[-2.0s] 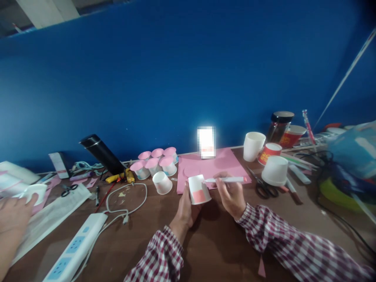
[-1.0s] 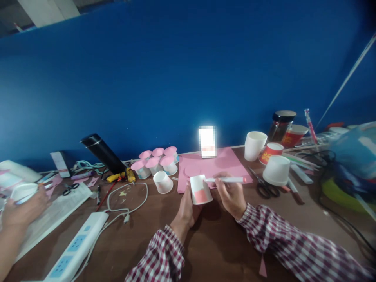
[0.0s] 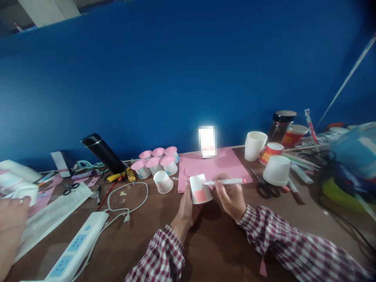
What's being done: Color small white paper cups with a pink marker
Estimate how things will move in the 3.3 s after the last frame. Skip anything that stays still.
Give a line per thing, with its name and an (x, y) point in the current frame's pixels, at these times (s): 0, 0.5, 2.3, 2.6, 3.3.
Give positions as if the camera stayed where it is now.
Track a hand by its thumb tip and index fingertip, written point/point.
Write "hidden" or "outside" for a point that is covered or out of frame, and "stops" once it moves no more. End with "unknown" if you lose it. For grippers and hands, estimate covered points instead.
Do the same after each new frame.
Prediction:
white paper cup with pink patch: (200, 190) (200, 189) (203, 183) stops
left hand: (189, 180)/(205, 181) (189, 180)/(204, 180) (197, 185)/(203, 179) unknown

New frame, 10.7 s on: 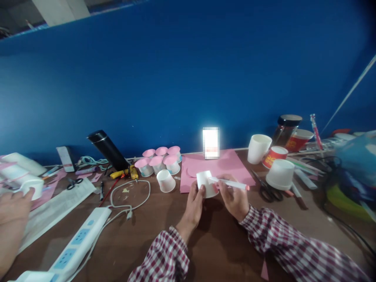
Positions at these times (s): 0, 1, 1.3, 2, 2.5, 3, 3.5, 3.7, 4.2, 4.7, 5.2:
white paper cup with pink patch: (207, 184) (207, 184) (207, 184) (206, 183) (206, 183) (202, 181) (194, 180) (197, 180) (199, 179) (196, 180) (196, 181)
pink marker with white barrel: (231, 183) (230, 184) (229, 184) (229, 185) (230, 184) (232, 186) (219, 192) (220, 192) (225, 190) (223, 189) (223, 185)
right hand: (220, 181)/(216, 180) (219, 182)/(215, 183) (219, 183)/(216, 184) (218, 183)/(215, 184) (219, 182)/(216, 183) (222, 182)/(218, 176) (209, 192)/(207, 183) (210, 191)/(209, 182) (214, 187)/(213, 180) (214, 187)/(213, 180) (217, 182)/(214, 177)

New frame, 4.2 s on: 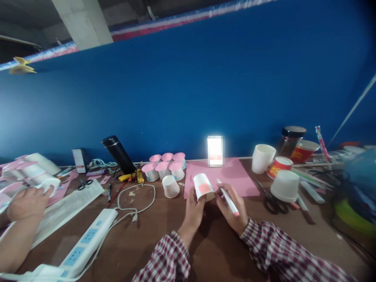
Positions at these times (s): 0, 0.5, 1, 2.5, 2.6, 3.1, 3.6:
white paper cup with pink patch: (203, 186) (200, 187) (200, 188) (210, 196) (210, 195) (209, 193) (212, 193)
left hand: (206, 192)/(203, 188) (200, 191)/(201, 188) (204, 193)/(206, 196) (215, 198)/(217, 197) stops
right hand: (217, 195)/(217, 187) (218, 195)/(217, 187) (220, 190)/(218, 185) (222, 190)/(218, 186) (222, 189)/(218, 186) stops

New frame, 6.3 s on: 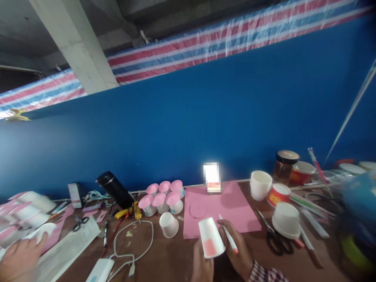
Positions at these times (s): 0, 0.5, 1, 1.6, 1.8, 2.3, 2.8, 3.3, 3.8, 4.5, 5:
left hand: (210, 240)/(208, 231) (216, 239)/(217, 239) (214, 239)/(217, 238) (213, 237)/(216, 233) (213, 237)/(216, 234) (213, 238)/(216, 235) (212, 239)/(216, 234) (214, 241)/(216, 237) (211, 240)/(217, 235) (211, 243)/(215, 241) (211, 242)/(216, 235)

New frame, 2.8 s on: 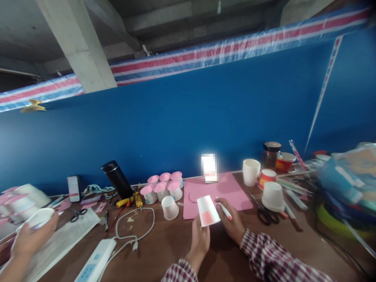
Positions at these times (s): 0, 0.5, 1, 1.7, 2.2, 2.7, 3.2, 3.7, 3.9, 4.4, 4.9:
white paper cup with pink patch: (208, 211) (208, 212) (208, 212) (207, 212) (207, 212) (193, 206) (195, 206) (196, 206) (196, 206) (196, 206) (201, 208)
pink marker with white barrel: (225, 210) (225, 210) (226, 211) (224, 215) (224, 215) (223, 214) (223, 215) (224, 215) (228, 213) (232, 215) (223, 221)
left hand: (209, 213)/(213, 212) (211, 214)/(213, 214) (209, 213)/(214, 212) (209, 214)/(212, 217) (208, 213)/(213, 212) (199, 209)/(197, 212) (198, 209)/(198, 215) (199, 209)/(199, 218) (199, 208)/(199, 217) (200, 211)/(200, 214) (206, 213)/(207, 221)
right hand: (218, 205)/(215, 203) (218, 205)/(214, 203) (218, 205)/(213, 201) (216, 210)/(211, 204) (216, 210)/(211, 204) (217, 210)/(212, 203) (216, 211)/(211, 204) (216, 211)/(211, 205) (219, 209)/(213, 204) (221, 211)/(217, 206) (214, 218)/(213, 216)

